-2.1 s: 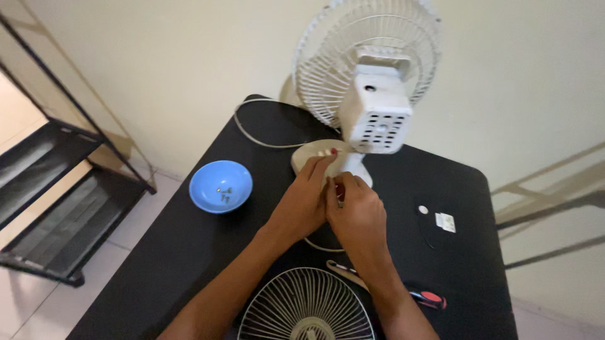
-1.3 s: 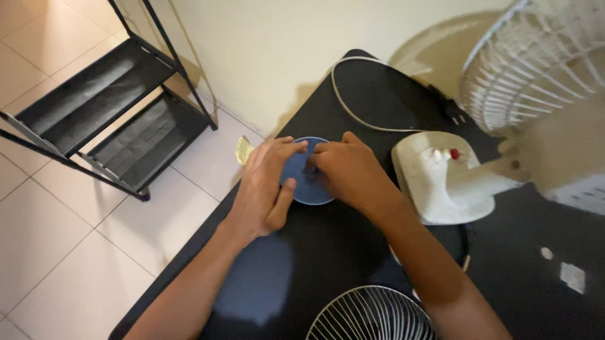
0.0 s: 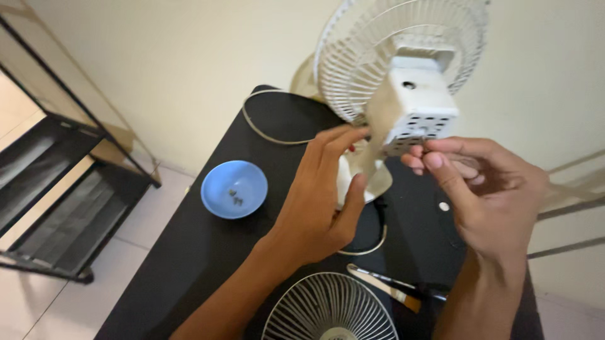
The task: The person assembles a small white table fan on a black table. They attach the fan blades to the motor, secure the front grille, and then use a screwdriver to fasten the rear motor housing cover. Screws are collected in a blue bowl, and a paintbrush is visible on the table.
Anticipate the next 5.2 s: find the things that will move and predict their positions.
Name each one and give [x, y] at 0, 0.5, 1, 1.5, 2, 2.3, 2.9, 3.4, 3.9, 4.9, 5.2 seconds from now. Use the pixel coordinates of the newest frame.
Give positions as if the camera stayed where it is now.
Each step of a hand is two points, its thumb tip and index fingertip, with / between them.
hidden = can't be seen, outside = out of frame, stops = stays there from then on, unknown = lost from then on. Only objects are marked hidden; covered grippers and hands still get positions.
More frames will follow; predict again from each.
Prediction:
white table fan: [397, 109] [404, 102] [408, 97] [410, 99] [408, 100] [408, 103] [408, 107] [410, 105] [409, 104] [418, 105] [418, 105]
small metal screw: [423, 150] [449, 121] [445, 112] [454, 114] [466, 113] [469, 111] [491, 133] stops
red and black screwdriver: [416, 288] [416, 288] [416, 288] [416, 288] [416, 288] [416, 288] [416, 288] [470, 271] [574, 240] [568, 232] [562, 231]
left hand: [361, 181]/[361, 134] [416, 155]/[441, 78] [406, 151]/[436, 89] [413, 146]/[438, 86] [429, 139]/[422, 70] [428, 136]/[424, 71] [431, 130]/[420, 80] [428, 129]/[436, 92] [429, 129]/[439, 121] [426, 161]/[451, 124] [427, 162]/[451, 125]
right hand: [432, 156]/[432, 141] [433, 143]/[432, 129] [431, 138]/[435, 127] [431, 131]/[460, 121] [437, 131]/[460, 113] [438, 131]/[462, 110] [425, 282]/[429, 258] [469, 287]/[471, 263] [569, 261]/[593, 229] [550, 274]/[581, 236] [546, 274]/[577, 236]

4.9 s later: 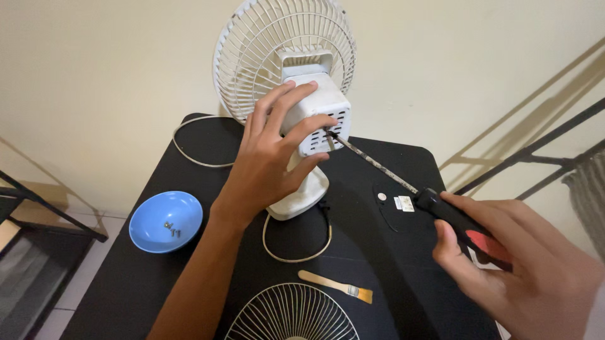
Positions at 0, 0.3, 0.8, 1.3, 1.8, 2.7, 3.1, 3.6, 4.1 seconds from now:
red and black screwdriver: [427, 199] [423, 199] [428, 199] [429, 196] [407, 210] [401, 217] [393, 218] stops
left hand: [326, 160]/[332, 124] [327, 160]/[332, 125] [328, 160]/[331, 130] [328, 159]/[330, 129] [330, 158]/[328, 125] [339, 166]/[342, 150] [347, 152]/[364, 155] [352, 155]/[365, 158] [358, 157]/[369, 165]
right hand: [434, 237]/[450, 199] [431, 238]/[447, 200] [436, 233]/[454, 197] [439, 226]/[456, 194] [411, 246]/[448, 211] [406, 243]/[432, 222] [404, 267]/[429, 233] [407, 266]/[438, 226] [401, 270]/[443, 231]

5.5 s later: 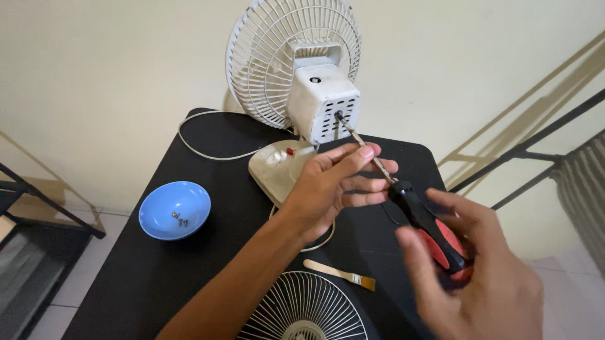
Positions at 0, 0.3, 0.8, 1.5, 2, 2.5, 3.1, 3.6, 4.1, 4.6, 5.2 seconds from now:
red and black screwdriver: [401, 192] [398, 185] [406, 184] [402, 196] [393, 197] [397, 191] [403, 187] [412, 182] [410, 182] [404, 182] [394, 198]
left hand: [363, 152]/[378, 153] [362, 147]/[375, 153] [316, 115]/[295, 89] [321, 128]/[327, 94] [326, 131]/[328, 93] [323, 133]/[331, 97] [328, 130]/[330, 92] stops
right hand: [416, 233]/[438, 205] [415, 237]/[438, 204] [431, 229]/[456, 209] [420, 231]/[433, 218] [410, 257]/[450, 218] [411, 242]/[438, 210] [415, 238]/[446, 210] [440, 220]/[460, 212] [428, 227]/[457, 200] [419, 216]/[438, 208] [395, 230]/[419, 207]

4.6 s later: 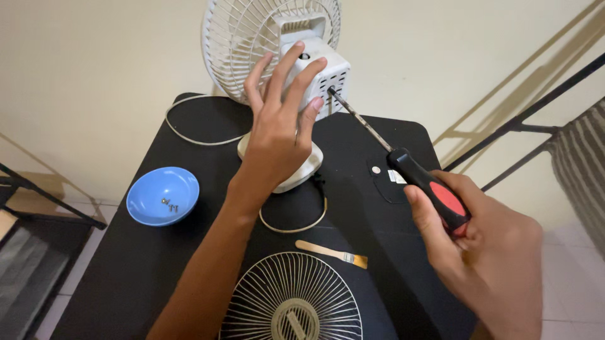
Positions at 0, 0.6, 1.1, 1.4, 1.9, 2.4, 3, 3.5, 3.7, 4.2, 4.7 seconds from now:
white table fan: [303, 79] [305, 79] [303, 78] [304, 81] [303, 76] [301, 83] [297, 92] [300, 87] [299, 91] [271, 119] [273, 130]
red and black screwdriver: [399, 159] [388, 175] [403, 161] [401, 164] [402, 171] [365, 177] [343, 176] hidden hidden hidden hidden
left hand: [315, 103]/[322, 66] [316, 103]/[319, 64] [313, 103]/[317, 71] [313, 104]/[320, 69] [313, 111]/[301, 65] [288, 149]/[280, 136] [305, 146]/[287, 123] [316, 143]/[303, 124] [316, 134]/[307, 134] [287, 128]/[296, 153] [275, 133]/[292, 150]
right hand: [415, 193]/[434, 184] [390, 208]/[416, 184] [407, 177]/[425, 164] [413, 180]/[410, 189] [418, 177]/[409, 199] [367, 179]/[367, 183] [339, 183]/[344, 169] [332, 190]/[346, 157] [343, 183]/[349, 150] [344, 168]/[348, 143] [331, 178]/[334, 158]

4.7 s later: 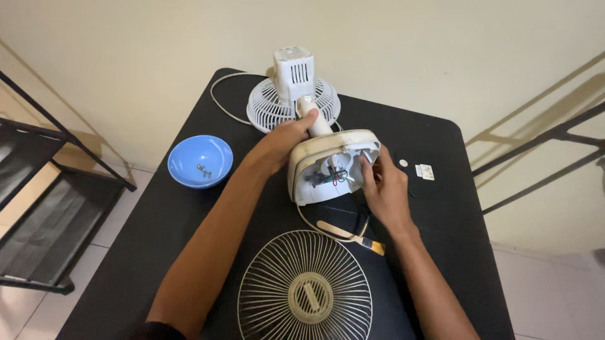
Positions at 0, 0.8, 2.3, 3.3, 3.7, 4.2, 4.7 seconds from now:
white table fan: [307, 110] [312, 102] [326, 104] stops
round wire fan grille: [308, 293] [308, 293] [308, 293] [267, 287] [282, 272] stops
black base plate with stickers: [424, 172] [424, 172] [424, 172] [433, 209] [435, 221] [468, 209] [427, 150]
left hand: [313, 112]/[326, 132] [309, 176]/[297, 147] [284, 277]/[283, 228] [294, 297]/[304, 255] [435, 269]/[430, 247] [407, 231]/[401, 210] [394, 245]/[387, 234]
right hand: [362, 161]/[367, 143] [349, 174]/[357, 159] [366, 208]/[363, 200] [446, 216]/[454, 212] [445, 228]/[476, 216] [500, 220]/[520, 206] [461, 160]/[480, 143]

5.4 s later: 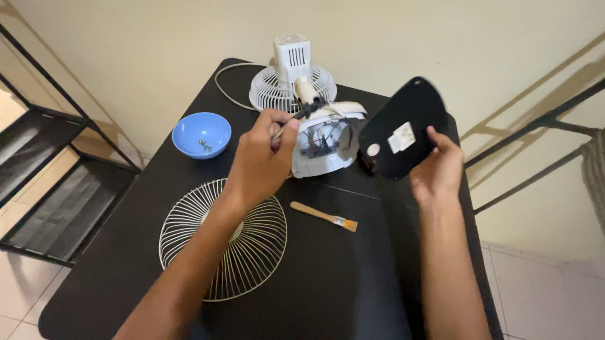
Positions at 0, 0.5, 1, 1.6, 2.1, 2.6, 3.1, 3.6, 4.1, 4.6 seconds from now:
black base plate with stickers: [403, 131] [393, 131] [379, 114] [391, 122] [334, 143] [333, 141] [329, 142] [331, 140] [326, 143] [320, 140]
left hand: [294, 126]/[292, 127] [285, 69]/[278, 67] [296, 62]/[290, 51] [323, 77]/[318, 64] [327, 81]/[329, 74] [331, 127]/[330, 78] [325, 130]/[315, 79] [335, 99]/[310, 70] [327, 103]/[322, 73] [304, 130]/[286, 75]
right hand: [433, 130]/[421, 123] [426, 126]/[429, 116] [391, 134]/[420, 113] [387, 150]/[391, 146] [334, 160]/[326, 168] [325, 159]/[313, 168] [343, 127]/[370, 99] [350, 118]/[360, 109] [341, 118]/[361, 99] [332, 118]/[348, 92]

